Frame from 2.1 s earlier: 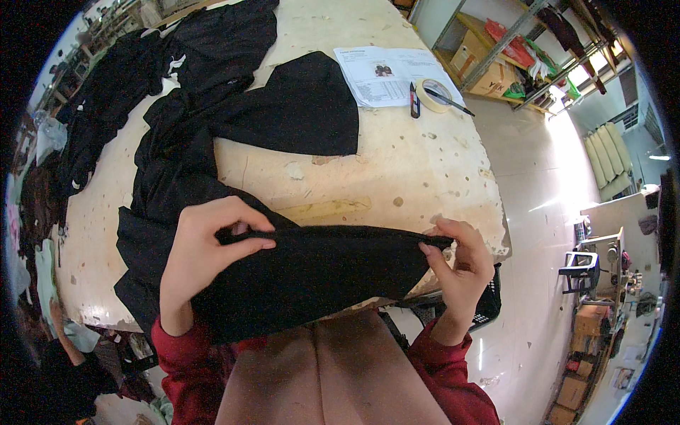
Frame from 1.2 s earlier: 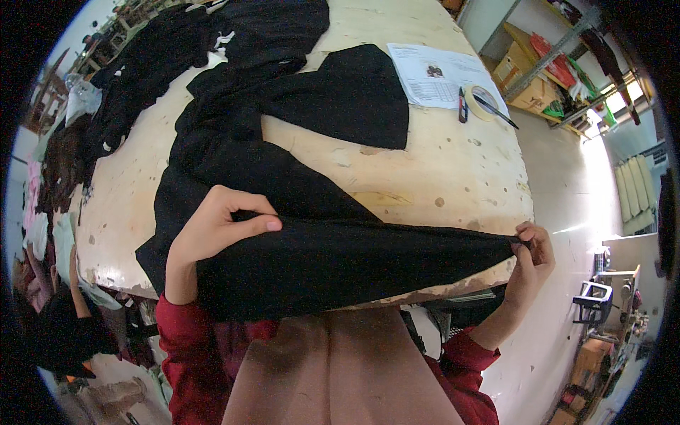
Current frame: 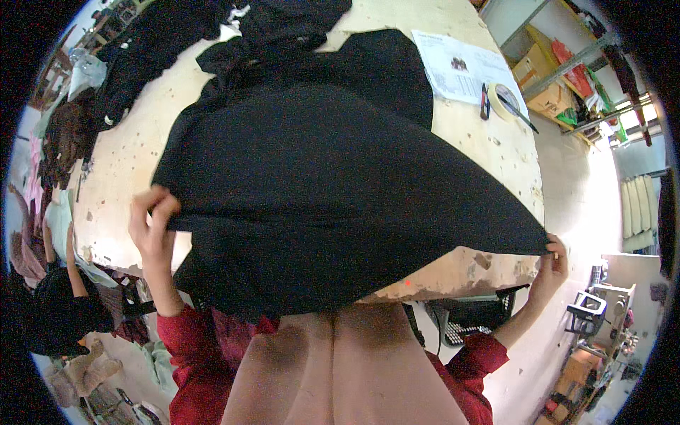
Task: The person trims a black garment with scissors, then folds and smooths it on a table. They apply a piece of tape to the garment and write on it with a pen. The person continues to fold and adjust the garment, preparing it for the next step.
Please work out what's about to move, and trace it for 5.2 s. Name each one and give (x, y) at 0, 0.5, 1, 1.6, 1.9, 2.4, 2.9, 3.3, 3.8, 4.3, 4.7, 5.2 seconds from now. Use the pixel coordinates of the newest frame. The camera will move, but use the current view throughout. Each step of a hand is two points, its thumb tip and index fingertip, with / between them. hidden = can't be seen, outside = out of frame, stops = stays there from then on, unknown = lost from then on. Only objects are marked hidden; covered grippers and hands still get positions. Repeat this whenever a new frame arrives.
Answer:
black garment with white flower print: (313, 170) (322, 193) (317, 189) (307, 194) (301, 197) (292, 201) (296, 197) (300, 194) (314, 187) (314, 184) (319, 189) (322, 184)
left hand: (170, 211)/(169, 202) (196, 264)/(192, 263) (178, 277)/(167, 270) (172, 282)/(169, 274) (187, 278)/(178, 260) (180, 273)/(175, 270) (191, 278)/(190, 275) (191, 281)/(194, 272) (185, 236)/(176, 228) (186, 237)/(175, 229) (227, 223)/(230, 210) (354, 254)/(351, 242)
right hand: (545, 249)/(546, 247) (471, 244)/(472, 232) (372, 266)/(370, 252) (375, 266)/(367, 254) (352, 265)/(345, 253) (363, 277)/(342, 265) (355, 277)/(337, 270) (360, 267)/(352, 256) (410, 234)/(404, 229) (416, 237)/(415, 226) (395, 244)/(396, 225) (394, 257)/(394, 240)

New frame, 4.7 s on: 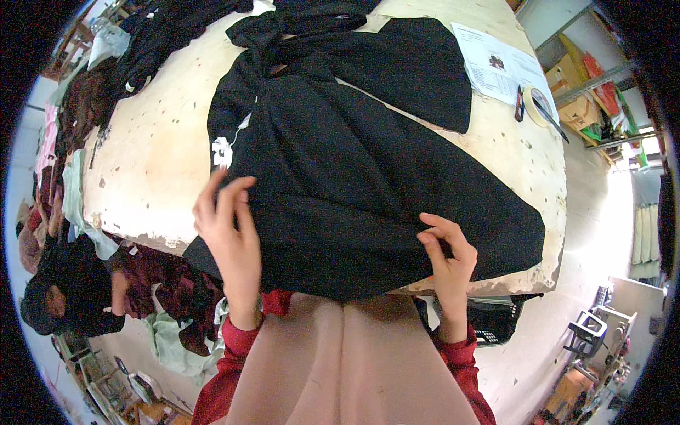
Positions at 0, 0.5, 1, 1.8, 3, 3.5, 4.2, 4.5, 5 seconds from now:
black garment with white flower print: (345, 170) (349, 165) (349, 163) (350, 168) (334, 162) (355, 152) (346, 121) (347, 123) (344, 103)
left hand: (246, 197)/(250, 183) (380, 242)/(377, 229) (377, 234)/(375, 237) (332, 254)/(334, 254) (379, 282)/(401, 255) (249, 281)/(267, 256) (173, 169)/(181, 164) (262, 213)/(248, 219) (168, 160)/(166, 149)
right hand: (421, 235)/(425, 215) (419, 249)/(422, 230) (432, 247)/(426, 245) (440, 280)/(445, 269) (499, 211)/(502, 205) (490, 198)/(510, 188) (489, 69)/(482, 84) (461, 245)/(485, 240) (507, 63)/(495, 29)

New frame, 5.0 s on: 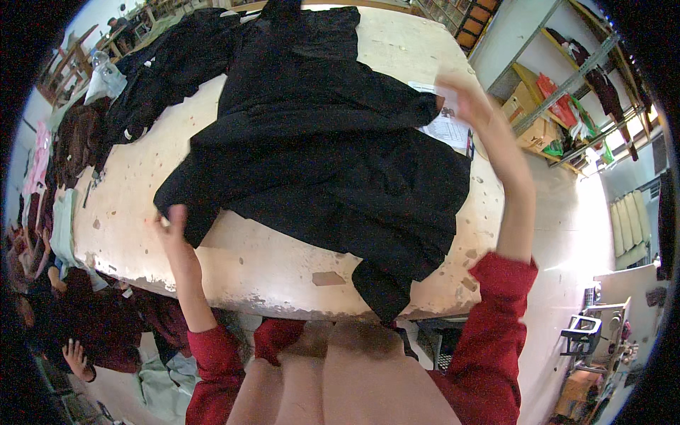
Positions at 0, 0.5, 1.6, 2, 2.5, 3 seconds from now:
black garment with white flower print: (324, 165) (326, 154) (318, 167) (320, 197) (323, 230) (326, 237)
left hand: (177, 208)/(171, 197) (154, 179)/(161, 173) (149, 141)/(158, 138) (101, 189)/(109, 180) (248, 202)/(259, 193) (265, 203)/(275, 195)
right hand: (450, 123)/(443, 92) (522, 218)/(528, 213) (495, 140)/(491, 129) (514, 240)/(511, 219) (482, 263)/(482, 270) (470, 245)/(473, 251)

